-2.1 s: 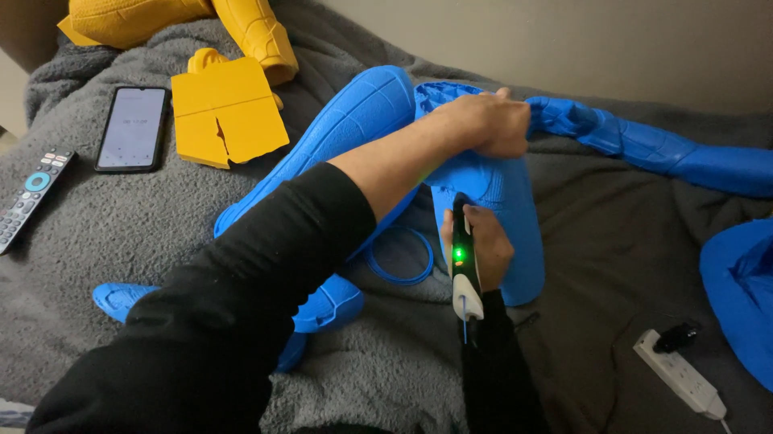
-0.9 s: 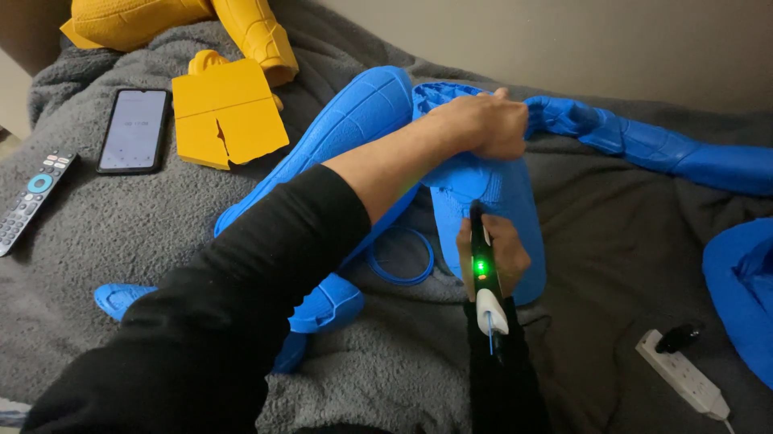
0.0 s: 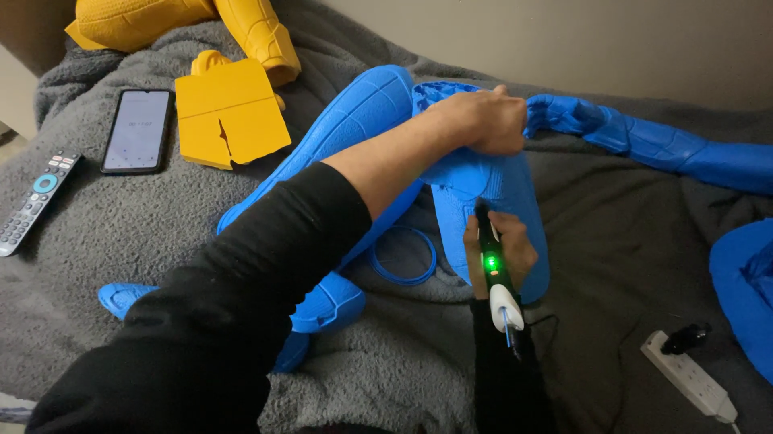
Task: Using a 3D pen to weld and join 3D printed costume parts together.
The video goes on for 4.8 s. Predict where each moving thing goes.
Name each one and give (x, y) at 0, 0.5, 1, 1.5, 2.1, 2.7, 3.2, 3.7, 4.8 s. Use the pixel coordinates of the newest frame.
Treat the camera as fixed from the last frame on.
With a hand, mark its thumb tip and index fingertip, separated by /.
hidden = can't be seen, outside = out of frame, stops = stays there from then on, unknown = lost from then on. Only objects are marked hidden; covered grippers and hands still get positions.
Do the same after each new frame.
black and white 3D pen: (495, 266) (503, 266) (518, 266) (508, 264) (503, 259) (556, 240) (582, 223) (592, 221) (577, 233)
left hand: (511, 140)/(512, 141) (513, 137)/(509, 140) (507, 136)/(504, 136) (503, 136)/(505, 139) (500, 133)/(498, 136) (498, 126)/(502, 126) stops
right hand: (469, 220)/(494, 222) (476, 218)/(501, 223) (489, 217)/(513, 225) (478, 219)/(501, 224) (470, 215)/(492, 219) (506, 196)/(522, 200) (533, 187)/(539, 195) (542, 184)/(544, 193) (524, 193)/(534, 199)

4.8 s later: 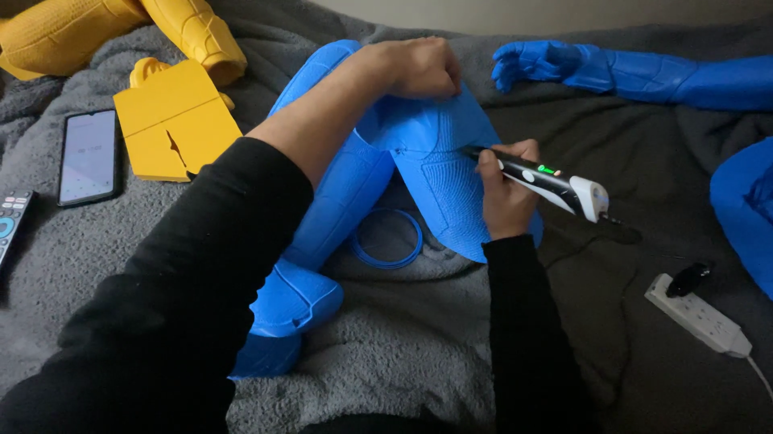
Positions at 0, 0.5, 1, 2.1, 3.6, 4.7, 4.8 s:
left hand: (451, 95)/(453, 89) (450, 94)/(453, 90) (440, 93)/(451, 89) (388, 236)/(386, 235) (387, 221)/(419, 190) (380, 213)/(386, 208) (383, 210)/(388, 207)
right hand: (483, 151)/(496, 155) (497, 142)/(502, 149) (495, 143)/(500, 151) (489, 149)/(499, 157) (482, 154)/(491, 157) (491, 153)/(500, 159) (491, 154)/(499, 160)

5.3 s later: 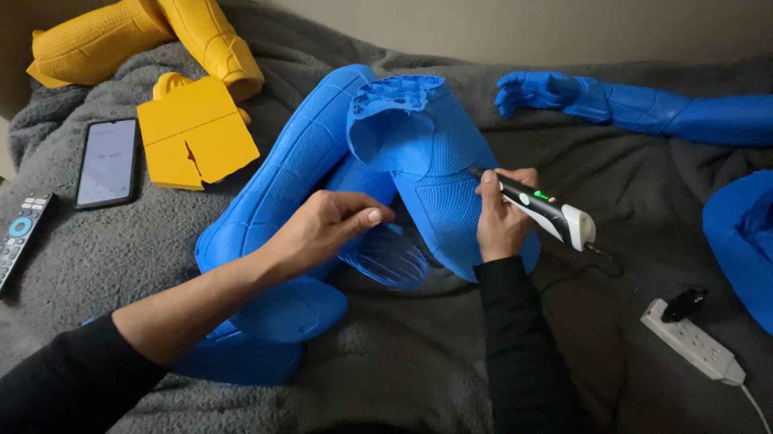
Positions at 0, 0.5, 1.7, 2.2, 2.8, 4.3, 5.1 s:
black and white 3D pen: (536, 207) (541, 202) (533, 213) (521, 219) stops
coil of blue filament: (388, 256) (388, 287) (377, 279) (376, 278) (379, 279) (506, 287) (497, 284)
left hand: (378, 217)/(382, 226) (376, 268)/(381, 262) (346, 287)/(353, 275) (351, 288)/(356, 277) (368, 286)/(369, 275) (633, 286)/(604, 269) (592, 256)/(589, 244)
right hand: (488, 173)/(497, 178) (492, 171)/(498, 177) (481, 180)/(493, 182) (467, 186)/(482, 189) (475, 179)/(487, 183) (477, 184)/(488, 188) (473, 186)/(486, 186)

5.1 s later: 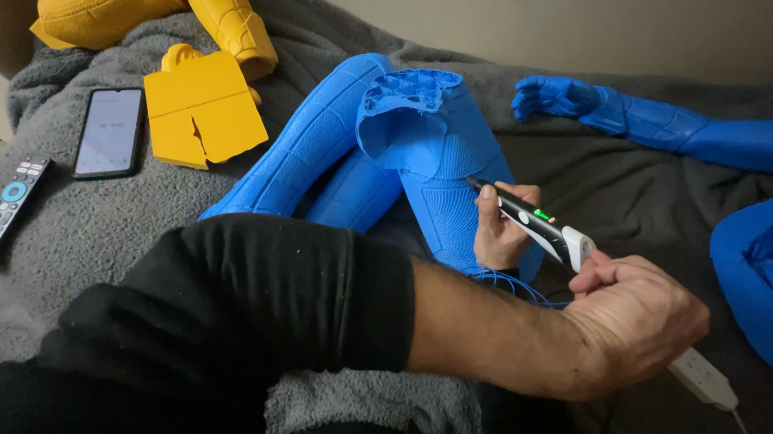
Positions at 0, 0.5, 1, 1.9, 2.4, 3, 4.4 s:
coil of blue filament: (507, 287) (508, 284) (506, 286) (510, 325) (515, 318) (512, 321) (509, 339)
left hand: (606, 268)/(604, 255) (605, 266)/(601, 255) (602, 271)/(599, 258) (566, 177)/(554, 169) (460, 172)/(471, 116) (474, 179)/(492, 124) (605, 302)/(612, 292)
right hand: (488, 187)/(499, 188) (486, 187)/(502, 193) (479, 191)/(498, 197) (490, 187)/(507, 191) (500, 179)/(517, 187) (497, 186)/(512, 195) (483, 184)/(504, 190)

